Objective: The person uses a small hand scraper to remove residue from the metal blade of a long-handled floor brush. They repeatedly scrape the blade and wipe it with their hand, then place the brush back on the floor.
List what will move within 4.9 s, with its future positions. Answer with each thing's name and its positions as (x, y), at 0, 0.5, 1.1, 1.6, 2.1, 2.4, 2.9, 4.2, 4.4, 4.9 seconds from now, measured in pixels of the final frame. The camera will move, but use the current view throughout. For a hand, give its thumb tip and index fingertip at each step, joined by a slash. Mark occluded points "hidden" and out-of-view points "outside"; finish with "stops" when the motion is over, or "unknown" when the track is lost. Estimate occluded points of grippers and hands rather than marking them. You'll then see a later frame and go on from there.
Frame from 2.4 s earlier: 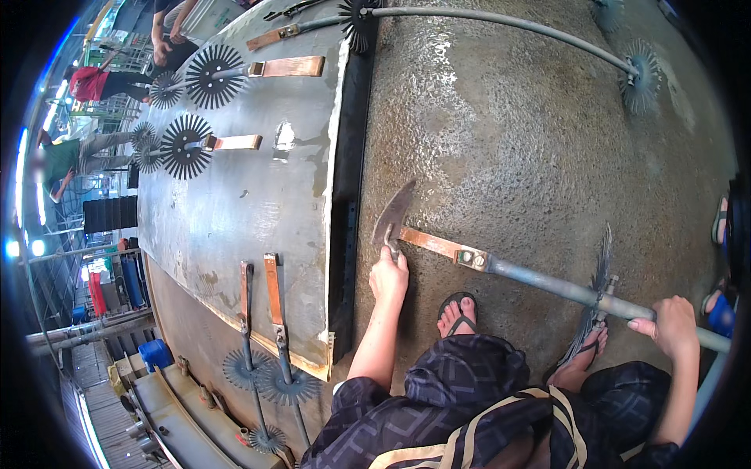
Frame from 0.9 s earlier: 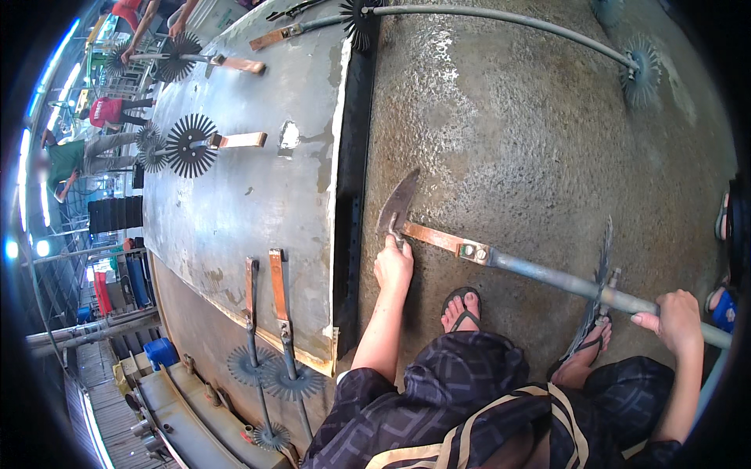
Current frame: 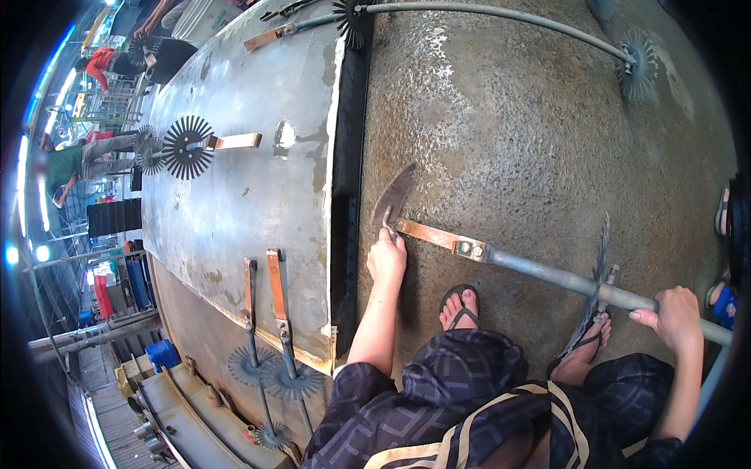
pointed metal hand trowel: (391, 204) (390, 203) (396, 211) (395, 210) (383, 224) (381, 226) (392, 226) (381, 245) (376, 240) (384, 244)
long gray rod with copper blade and spoked discs: (577, 283) (577, 283) (576, 282) (576, 283) (570, 292) (564, 293) (564, 294) (569, 299) (561, 299) (558, 299)
left hand: (399, 239)/(388, 237) (399, 237)/(387, 236) (404, 245)/(391, 242) (404, 244)/(390, 241) (393, 258)/(381, 257) (389, 260)/(377, 259) (395, 264)/(383, 262) (388, 279)/(377, 278) (385, 273)/(373, 274) (392, 281)/(379, 280)

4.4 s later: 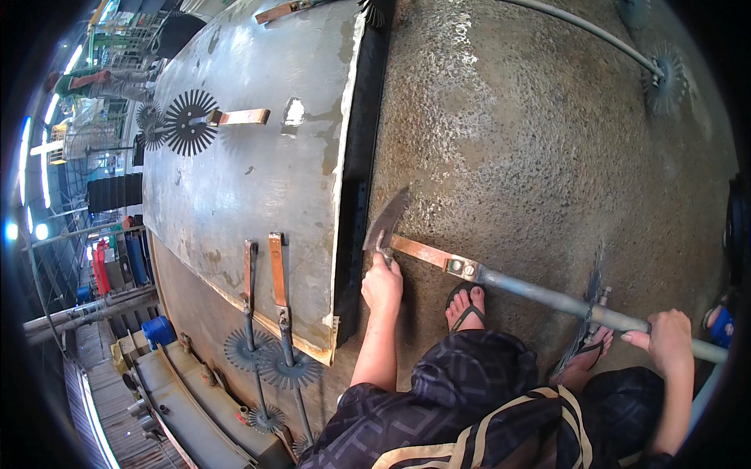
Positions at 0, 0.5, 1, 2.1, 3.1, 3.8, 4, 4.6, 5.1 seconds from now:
pointed metal hand trowel: (385, 226) (393, 231) (380, 227) (377, 232) (380, 230) (365, 232) (367, 228) stops

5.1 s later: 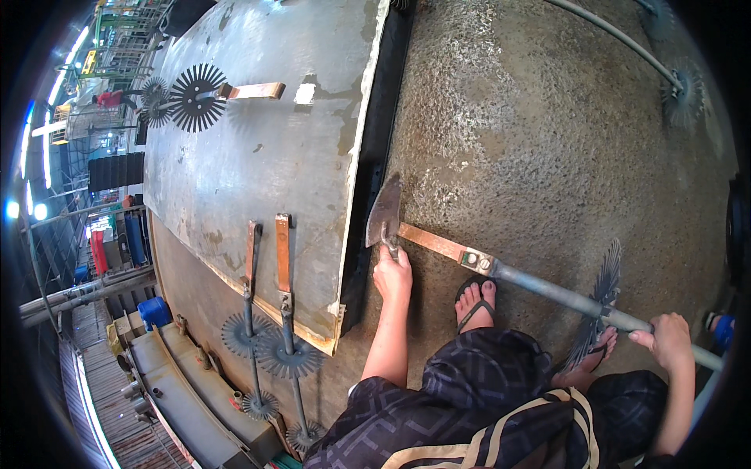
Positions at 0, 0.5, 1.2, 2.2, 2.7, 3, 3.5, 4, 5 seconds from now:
pointed metal hand trowel: (384, 217) (381, 216) (379, 218) (381, 224) (376, 220) (384, 225) (382, 226) (394, 209) (437, 196)
long gray rod with copper blade and spoked discs: (578, 301) (578, 303) (579, 305) (579, 307) (576, 304) (574, 305) (576, 305) (586, 300) (604, 304)
left hand: (398, 248)/(387, 248) (398, 247)/(386, 245) (397, 250)/(386, 250) (397, 255)/(385, 253) (397, 254)/(386, 251) (404, 257)/(397, 258) (402, 259)/(396, 261) (418, 240)/(415, 247) (445, 230)/(444, 230)

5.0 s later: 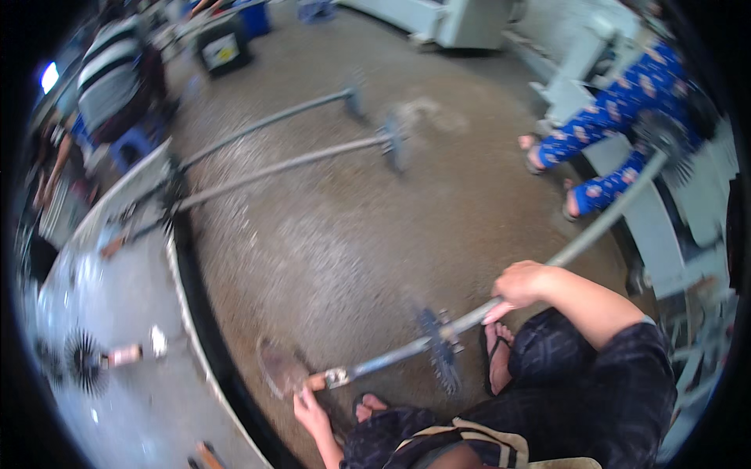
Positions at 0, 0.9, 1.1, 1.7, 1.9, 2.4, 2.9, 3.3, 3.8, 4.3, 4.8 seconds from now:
pointed metal hand trowel: (283, 371) (273, 398) (300, 398) (279, 404) (314, 396) (303, 396) (265, 403) (275, 392) (284, 388) (285, 386) (287, 395)
long gray rod with copper blade and spoked discs: (440, 337) (448, 330) (450, 329) (450, 327) (453, 328) (450, 327) (454, 329) (450, 331) stops
left hand: (305, 389)/(307, 389) (303, 425)/(291, 423) (317, 425)/(305, 422) (319, 428)/(306, 428) (333, 425)/(317, 423) (319, 425)/(306, 424) (295, 424)/(284, 425) (299, 420)/(288, 420) (307, 418)/(297, 417) (309, 417)/(299, 415) (317, 418)/(305, 418)
right hand: (488, 326)/(509, 303) (499, 319)/(520, 293) stops

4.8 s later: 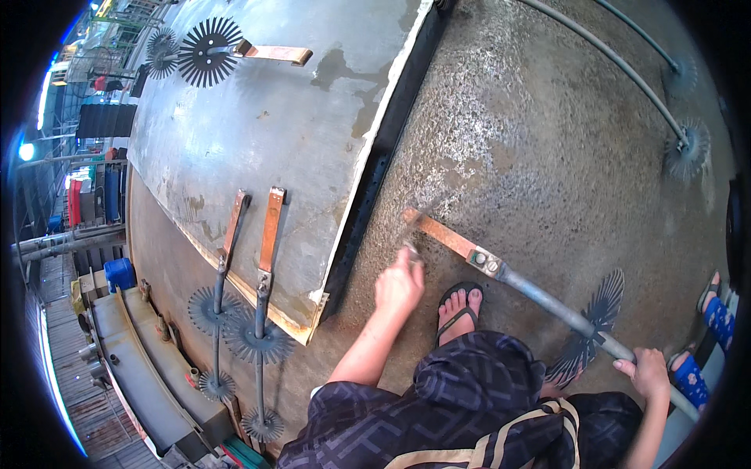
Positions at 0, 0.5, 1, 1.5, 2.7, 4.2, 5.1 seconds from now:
pointed metal hand trowel: (419, 220) (401, 209) (413, 222) (383, 202) (422, 221) (421, 231) (406, 216)
long gray rod with copper blade and spoked discs: (578, 324) (580, 324) (578, 326) (586, 319) (613, 323) (614, 320) (608, 317)
left hand: (421, 266)/(410, 254) (412, 262)/(400, 252) (412, 261)/(402, 252) (391, 249)/(378, 239) (416, 258)/(407, 250) (434, 264)/(434, 276) (419, 246)/(417, 255)
right hand: (615, 368)/(636, 366) (614, 367)/(636, 365) (614, 368)/(635, 368) (626, 343)/(635, 362) (641, 341)/(650, 348) (645, 345)/(651, 339) (641, 345)/(646, 341)

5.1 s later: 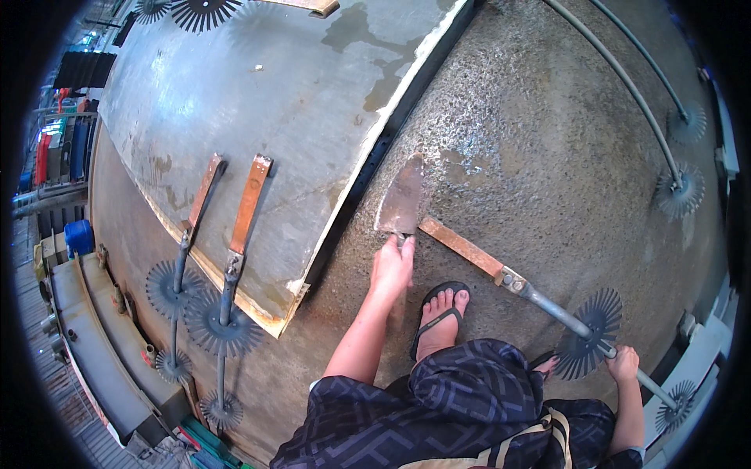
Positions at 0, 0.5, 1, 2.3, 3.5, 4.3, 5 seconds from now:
pointed metal hand trowel: (401, 204) (428, 206) (423, 210) (380, 227) (381, 222) (389, 251) (396, 222)
long gray rod with copper blade and spoked discs: (580, 328) (578, 329) (578, 334) (581, 322) (563, 326) (559, 326) (561, 318)
left hand: (413, 238)/(407, 247) (417, 243)/(402, 241) (415, 253)/(399, 249) (358, 284)/(352, 251) (345, 267)/(353, 232) (363, 306)/(360, 273) (394, 271)/(386, 272)
right hand: (609, 359)/(614, 355) (607, 359)/(611, 358) (607, 366)/(614, 364) (605, 373)/(631, 370) (598, 377)/(627, 373) (593, 373)/(622, 369) (591, 366)/(615, 366)

